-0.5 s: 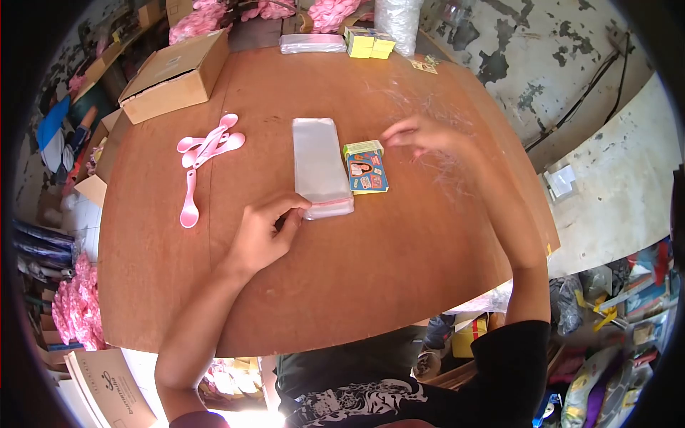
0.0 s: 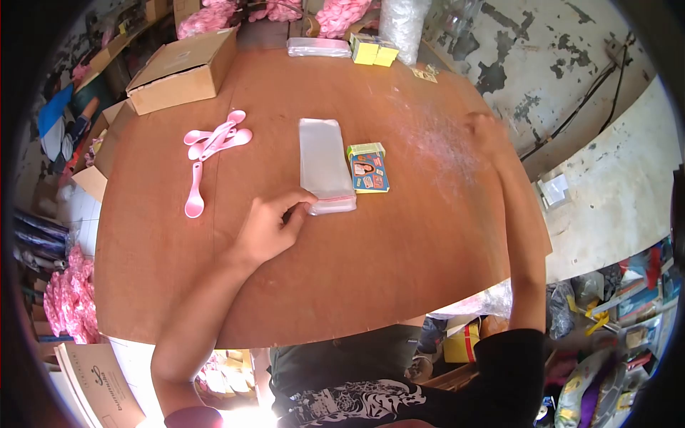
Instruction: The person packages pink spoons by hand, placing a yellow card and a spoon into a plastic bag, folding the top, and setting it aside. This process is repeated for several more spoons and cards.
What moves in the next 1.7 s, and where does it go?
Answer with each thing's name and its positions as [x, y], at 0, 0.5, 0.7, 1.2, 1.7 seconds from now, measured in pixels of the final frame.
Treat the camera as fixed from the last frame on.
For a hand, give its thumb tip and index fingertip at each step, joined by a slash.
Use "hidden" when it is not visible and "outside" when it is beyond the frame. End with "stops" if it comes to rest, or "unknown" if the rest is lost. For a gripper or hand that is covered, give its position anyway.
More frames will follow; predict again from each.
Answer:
right hand: [465, 127]/[459, 113] [430, 140]/[408, 129] [466, 106]/[462, 100] [328, 186]/[331, 181] [330, 181]/[333, 181]

